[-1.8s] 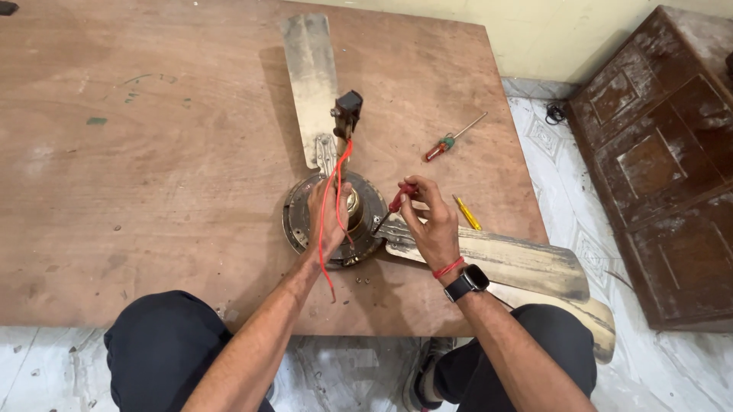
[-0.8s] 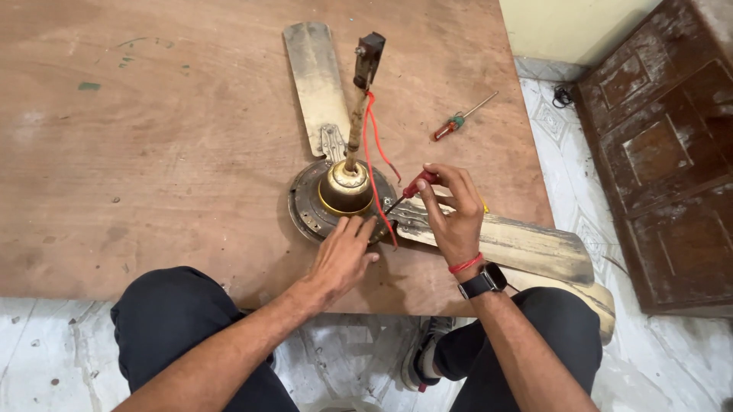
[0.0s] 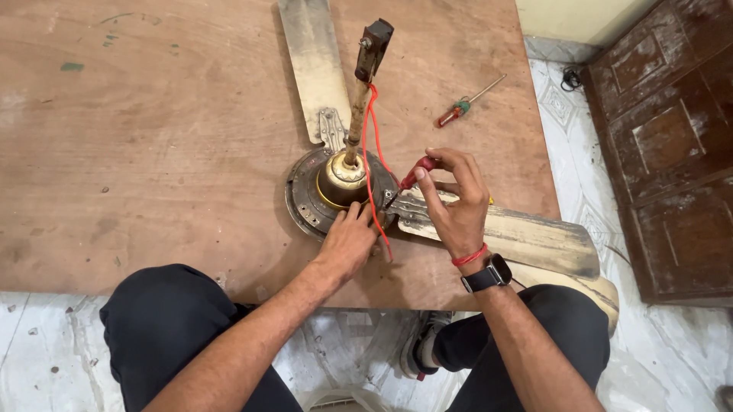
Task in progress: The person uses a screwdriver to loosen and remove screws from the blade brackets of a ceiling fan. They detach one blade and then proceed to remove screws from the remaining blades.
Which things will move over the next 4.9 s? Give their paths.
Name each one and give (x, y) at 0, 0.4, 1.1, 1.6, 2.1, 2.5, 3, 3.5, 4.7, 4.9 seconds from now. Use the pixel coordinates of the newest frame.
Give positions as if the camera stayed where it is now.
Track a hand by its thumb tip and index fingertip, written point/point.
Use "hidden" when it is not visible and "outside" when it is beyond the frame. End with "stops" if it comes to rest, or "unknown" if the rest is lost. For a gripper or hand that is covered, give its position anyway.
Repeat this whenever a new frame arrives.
left hand: (373, 248)/(373, 226) (372, 252)/(379, 215) (372, 254)/(377, 211) (372, 252)/(377, 210) (370, 252)/(377, 211) (373, 253)/(378, 210) (371, 252)/(378, 212) (372, 254)/(374, 219) (372, 253)/(378, 214) (371, 251)/(378, 211)

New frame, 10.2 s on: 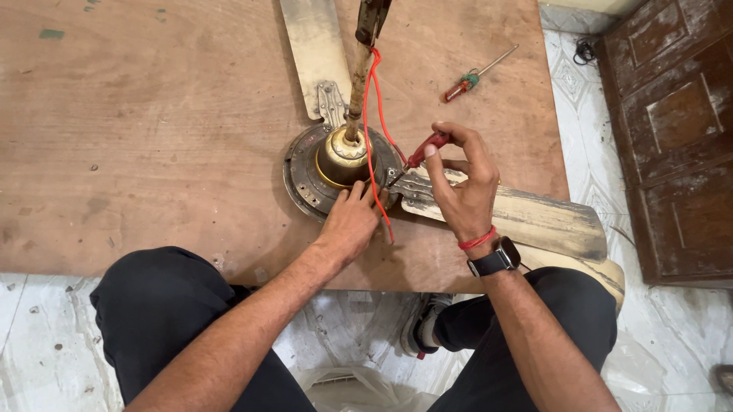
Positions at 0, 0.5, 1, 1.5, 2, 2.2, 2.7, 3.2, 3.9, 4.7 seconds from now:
red-handled screwdriver: (416, 158) (416, 159) (416, 161) (418, 160) (417, 158) (415, 158) (415, 158) (452, 146) (405, 188) (412, 213)
right hand: (431, 146)/(437, 123) (428, 149)/(438, 126) (427, 149)/(435, 129) (428, 148)/(436, 126) (432, 147)/(442, 119) (426, 149)/(440, 122) (422, 152)/(439, 123) (442, 144)/(446, 120) (397, 191)/(393, 177) (403, 230)/(410, 220)

